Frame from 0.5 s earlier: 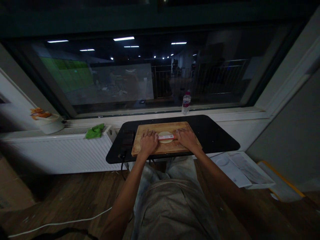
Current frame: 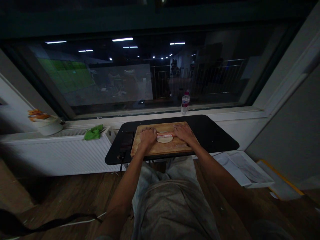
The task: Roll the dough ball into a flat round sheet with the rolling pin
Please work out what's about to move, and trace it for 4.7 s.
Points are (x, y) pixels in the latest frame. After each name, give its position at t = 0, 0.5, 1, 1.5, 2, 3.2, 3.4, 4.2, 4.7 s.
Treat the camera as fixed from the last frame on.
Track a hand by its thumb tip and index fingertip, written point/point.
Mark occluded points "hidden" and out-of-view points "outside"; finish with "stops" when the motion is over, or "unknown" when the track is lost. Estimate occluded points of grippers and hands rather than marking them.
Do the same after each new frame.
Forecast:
left hand: (155, 130)/(154, 132) (155, 132)/(154, 134) (155, 136)/(156, 136) (155, 139)/(157, 136) (155, 138)/(156, 136) (154, 131)/(155, 129) (154, 130)/(154, 128) (153, 136)/(156, 128) unknown
right hand: (174, 128)/(173, 128) (175, 130)/(175, 130) (176, 134)/(175, 133) (177, 137)/(176, 132) (177, 135)/(175, 132) (170, 130)/(172, 125) (170, 130)/(172, 126) (174, 132)/(175, 132) (171, 139)/(173, 134)

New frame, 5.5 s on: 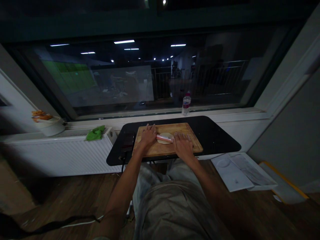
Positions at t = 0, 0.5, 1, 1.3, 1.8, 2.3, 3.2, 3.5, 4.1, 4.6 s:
right hand: (173, 138)/(174, 133) (174, 129)/(176, 130) (173, 123)/(174, 126) (171, 123)/(174, 126) (174, 127)/(173, 125) (174, 125)/(174, 125) (173, 126)/(173, 126) (174, 129)/(173, 125) (176, 131)/(176, 129) (173, 136)/(173, 135)

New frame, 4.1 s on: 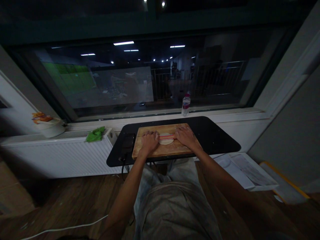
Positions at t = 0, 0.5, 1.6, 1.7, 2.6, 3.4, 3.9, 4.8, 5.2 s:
rolling pin with red and white label: (167, 137) (167, 138) (168, 127) (168, 127) (168, 128) (167, 127) (167, 128) (167, 131) (167, 134)
left hand: (157, 134)/(157, 136) (157, 133)/(156, 132) (172, 142)/(168, 132) (171, 142)/(167, 131) (171, 143)/(168, 133) (171, 142)/(166, 132) (168, 142)/(167, 131) (161, 132)/(160, 129) (157, 131)/(157, 131)
right hand: (177, 132)/(176, 130) (173, 137)/(174, 135) (176, 130)/(175, 127) stops

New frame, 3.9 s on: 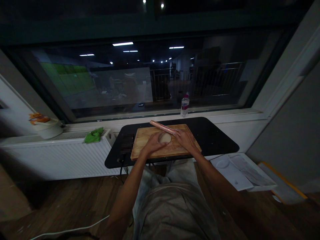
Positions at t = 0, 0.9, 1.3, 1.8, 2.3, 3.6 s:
rolling pin with red and white label: (166, 129) (166, 132) (166, 134) (165, 136) stops
left hand: (167, 142)/(166, 131) (160, 132)/(159, 129) (156, 132)/(156, 132) (154, 136)/(154, 138) (154, 138)/(152, 139) unknown

